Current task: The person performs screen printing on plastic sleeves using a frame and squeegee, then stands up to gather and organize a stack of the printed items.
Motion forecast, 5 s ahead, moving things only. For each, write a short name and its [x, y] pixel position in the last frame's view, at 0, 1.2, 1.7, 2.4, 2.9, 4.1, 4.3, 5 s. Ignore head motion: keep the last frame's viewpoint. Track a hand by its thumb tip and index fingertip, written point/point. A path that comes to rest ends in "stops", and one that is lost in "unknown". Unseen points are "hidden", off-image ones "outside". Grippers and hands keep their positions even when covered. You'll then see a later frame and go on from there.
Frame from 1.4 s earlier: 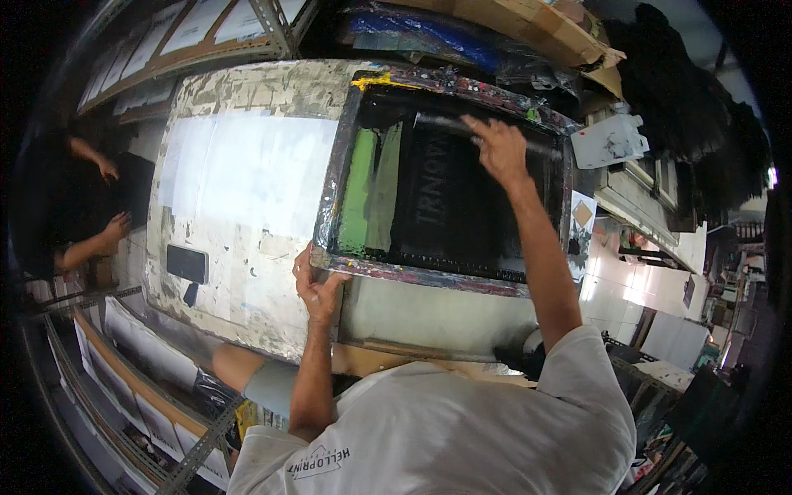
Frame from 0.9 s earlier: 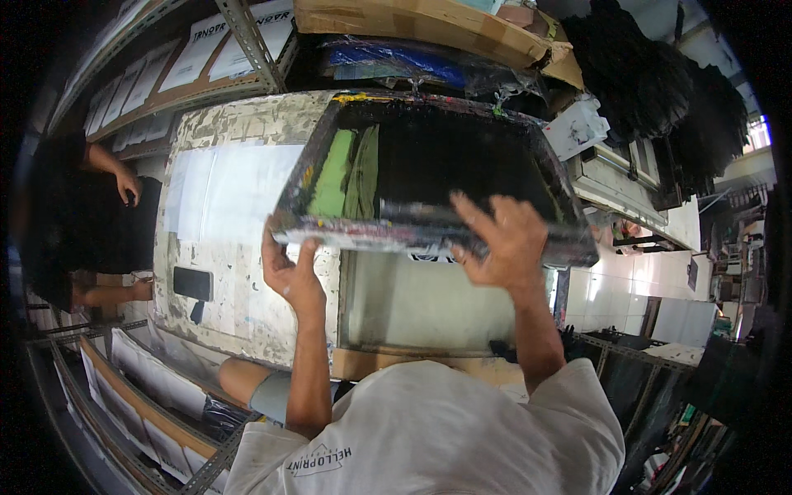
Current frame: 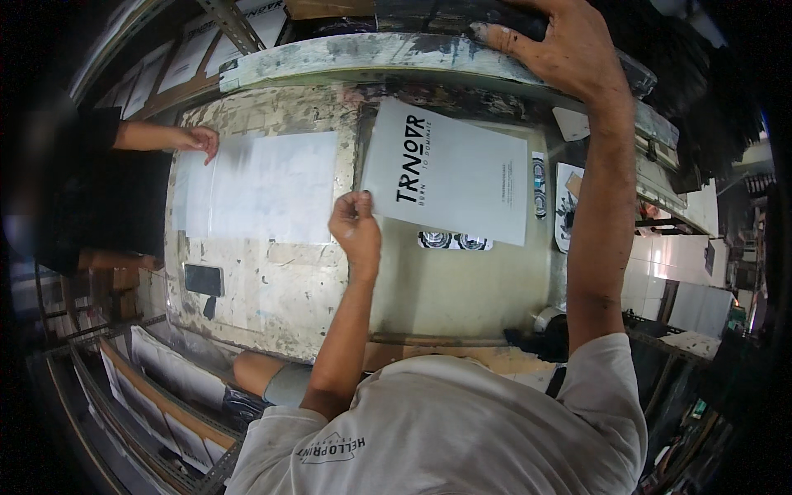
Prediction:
paint-stained screen printing frame: [439, 72] [428, 61] [436, 66] [461, 67] [470, 72] [433, 173] [432, 169] [437, 166]
ink-stained squeegee: [476, 15] [472, 5] [472, 8] [468, 18] [468, 24] [463, 141] [464, 100] [473, 225]
white plastic sleeve: [448, 173] [123, 82] hidden hidden hidden hidden hidden hidden
white plastic sleeve: [275, 186] [275, 184] [283, 190] [436, 166] [457, 176] hidden hidden hidden
left hand: [364, 196]/[364, 198] [292, 207]/[288, 207] [266, 198]/[266, 196] [462, 210]/[472, 191] [485, 230]/[496, 209] [359, 271]/[319, 246] [359, 272]/[318, 248] [338, 255]/[295, 232]
right hand: [485, 39]/[501, 0] [503, 42]/[522, 2] [502, 39]/outside [473, 36]/[495, 1] [477, 47]/[496, 3] [456, 156]/[445, 119] [452, 110]/[441, 78] [467, 231]/[448, 201]

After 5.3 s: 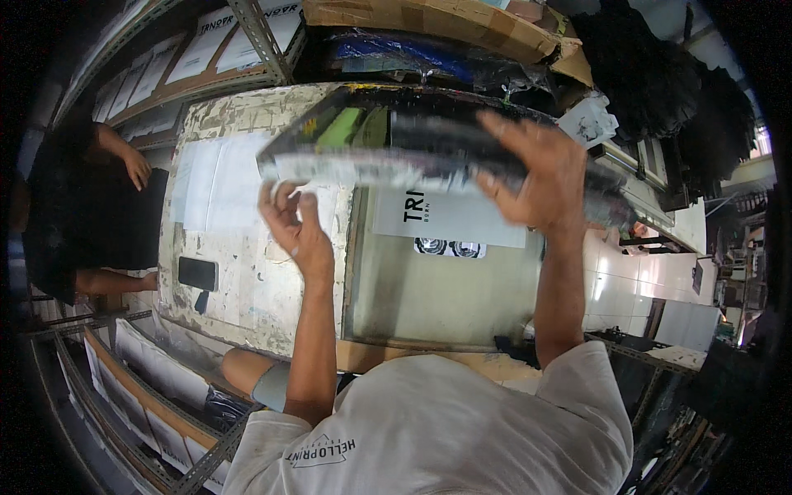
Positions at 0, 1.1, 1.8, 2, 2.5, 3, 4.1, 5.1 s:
paint-stained screen printing frame: [439, 151] [451, 63] [444, 67] [442, 66] [450, 67] [476, 74] [435, 183] [436, 183]
ink-stained squeegee: [483, 139] [486, 18] [484, 21] [483, 20] [489, 24] hidden [460, 241] [461, 123]
white plastic sleeve: [448, 217] [332, 180] [216, 178] [216, 178] [216, 178] hidden hidden hidden
white plastic sleeve: [241, 186] hidden [291, 193] [277, 186] [392, 179] [456, 185] hidden hidden
left hand: [316, 195]/[284, 180] [250, 222]/[252, 225] [326, 241]/[320, 233] [322, 219]/[316, 214] [415, 222]/[419, 201] [471, 237]/[480, 217] [349, 269]/[314, 239] [346, 275]/[320, 249]
right hand: [478, 175]/[483, 116] [500, 36]/[511, 4] [512, 38]/[514, 9] [515, 35]/[521, 6] [497, 33]/[507, 16] [493, 28]/[507, 16] [451, 246]/[442, 215] [454, 129]/[439, 111]

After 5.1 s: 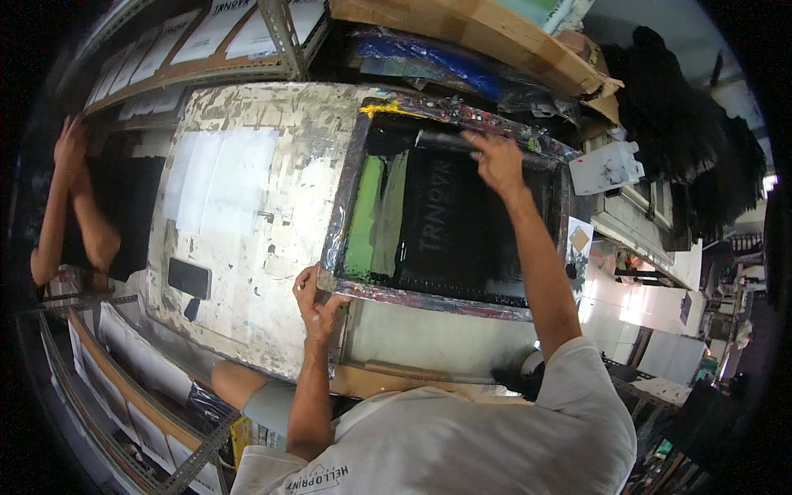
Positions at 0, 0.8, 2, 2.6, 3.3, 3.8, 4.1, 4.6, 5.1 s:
paint-stained screen printing frame: [452, 208] [509, 158] [471, 97] [480, 97] [480, 93] [478, 90] stops
ink-stained squeegee: [485, 148] [555, 146] [554, 63] [563, 64] [565, 61] [563, 59] [563, 60] [560, 60] [554, 61]
white plastic sleeve: hidden [500, 249] [295, 196] [254, 201] [254, 201] [254, 201] hidden hidden hidden
white plastic sleeve: [225, 182] [225, 182] [225, 182] [224, 183] [222, 184] [176, 137] [190, 146] [289, 201] [280, 188]
left hand: [348, 296]/[322, 266] [361, 222]/[335, 198] [224, 228]/[219, 226] [418, 337]/[416, 319] [262, 217]/[247, 208] [158, 166]/[157, 162] [219, 171]/[223, 166] [341, 238]/[337, 226] [327, 228]/[319, 225]
right hand: [477, 153]/[464, 133] [534, 174]/[555, 114] [574, 88]/[597, 56] [585, 90]/[600, 59] [586, 92]/[604, 61] [588, 91]/[602, 62] [588, 91]/[602, 61] [582, 90]/[599, 57] [571, 91]/[590, 55]

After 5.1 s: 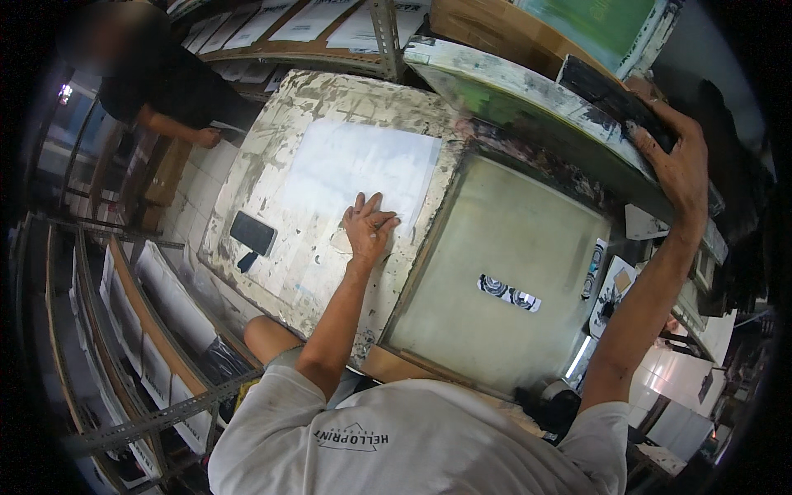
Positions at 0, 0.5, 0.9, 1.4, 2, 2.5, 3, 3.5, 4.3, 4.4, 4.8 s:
paint-stained screen printing frame: [551, 121] [565, 121] [565, 120] [591, 141] [596, 148] [564, 194] [515, 226] [512, 223] [528, 227] [535, 225] [577, 169]
ink-stained squeegee: [619, 103] [618, 100] [618, 99] [616, 102] [614, 103] [594, 181] [521, 293] [553, 184] [536, 286] [546, 287] [615, 149]
white plastic sleeve: [365, 171] [360, 171] [401, 175] [519, 217] [531, 238] [546, 257] stops
left hand: [397, 219]/[390, 215] [371, 204]/[374, 196] [429, 218]/[427, 206] [524, 267]/[536, 255] [538, 290]/[552, 273] [451, 211]/[405, 167] [408, 282]/[384, 246] [408, 287]/[384, 251] [400, 266]/[375, 232] [398, 249]/[371, 214] [441, 236]/[431, 221]
right hand: [629, 130]/[648, 101] [624, 129]/[641, 99] [623, 127]/[642, 99] [621, 126]/[640, 102] [618, 125]/[631, 105] [593, 210]/[610, 165] [507, 295]/[512, 261] [542, 196]/[547, 159] [527, 290]/[526, 259] [528, 298]/[539, 262] [603, 166]/[623, 125]

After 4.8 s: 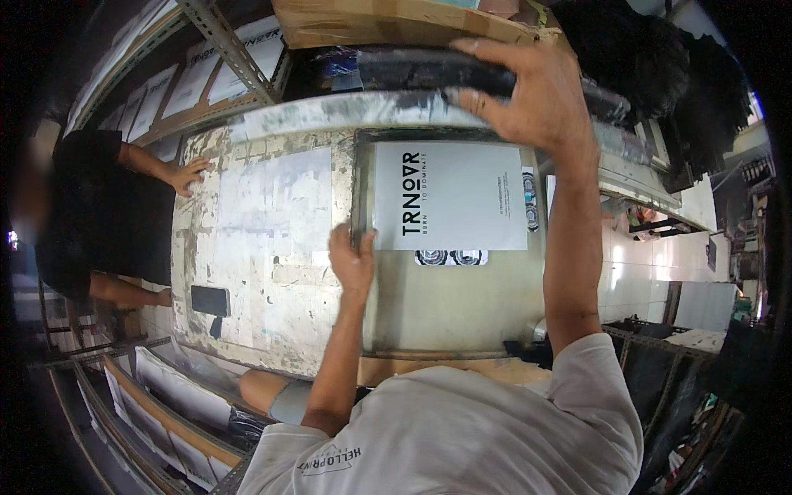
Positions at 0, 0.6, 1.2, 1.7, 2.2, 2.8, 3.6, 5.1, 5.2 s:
paint-stained screen printing frame: [433, 114] [422, 78] [422, 78] [421, 72] [424, 73] [445, 76] [436, 91] [425, 193] [427, 192]
ink-stained squeegee: [464, 74] [453, 32] [455, 32] [456, 22] [446, 21] [441, 32] [444, 45] [459, 115] [461, 114]
white plastic sleeve: [450, 196] [425, 197] [273, 216] [174, 213] [174, 213] hidden hidden hidden hidden
white plastic sleeve: [275, 200] [275, 200] [276, 202] [277, 203] [396, 198] [450, 196] [447, 196] hidden hidden
left hand: [365, 232]/[350, 222] [349, 227]/[351, 230] [248, 258]/[236, 255] [320, 223]/[314, 220] [412, 232]/[411, 209] [464, 236]/[468, 212] [437, 232]/[434, 203] [359, 292]/[320, 270] [358, 291]/[320, 270]
right hand: [459, 97]/[463, 47] [469, 54]/[484, 15] [476, 53]/[492, 16] [471, 49]/[485, 12] [464, 43]/[473, 12] [461, 43]/[475, 28] [462, 56]/[476, 26] [446, 126]/[436, 91] [445, 125]/[437, 89]

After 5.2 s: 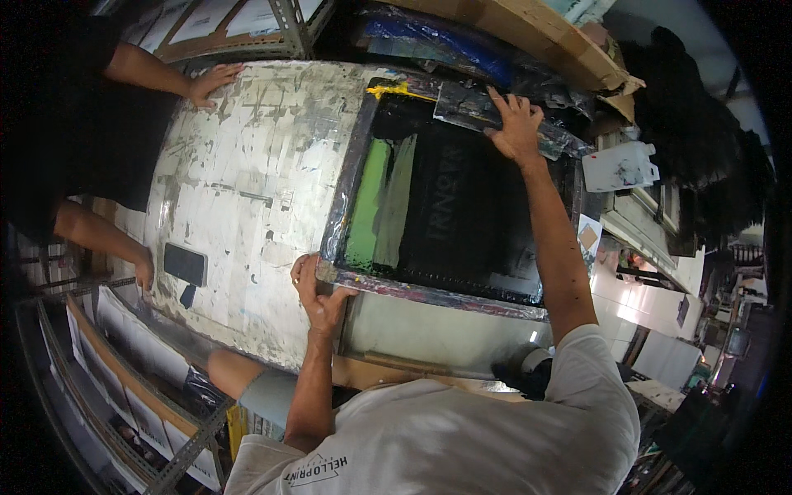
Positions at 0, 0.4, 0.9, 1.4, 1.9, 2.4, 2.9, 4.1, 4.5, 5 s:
paint-stained screen printing frame: [455, 196] [460, 195] [482, 147] [485, 153] [477, 162] [498, 218] [481, 197] [462, 190] stops
white plastic sleeve: hidden hidden [490, 259] [486, 241] [351, 215] [293, 195] [293, 195] [293, 195] hidden hidden
dark cloth rag: [520, 374] [520, 374] [520, 374] [520, 374] [520, 374] [520, 374] [510, 322] stops
left hand: [356, 286]/[318, 255] [349, 279]/[309, 248] [381, 213]/[355, 195] [395, 231]/[391, 231] [252, 219]/[233, 217] [293, 251]/[328, 218] [310, 242]/[337, 225] [266, 369]/[262, 360] [279, 390]/[272, 391] [289, 371]/[260, 370]
right hand: [490, 128]/[493, 87] [492, 270]/[501, 212] [582, 254]/[598, 202] [579, 252]/[595, 200] [555, 260]/[574, 217] [538, 340]/[572, 324] [525, 326]/[542, 323] [526, 343]/[537, 332] [525, 340]/[542, 327] [526, 337]/[542, 324]

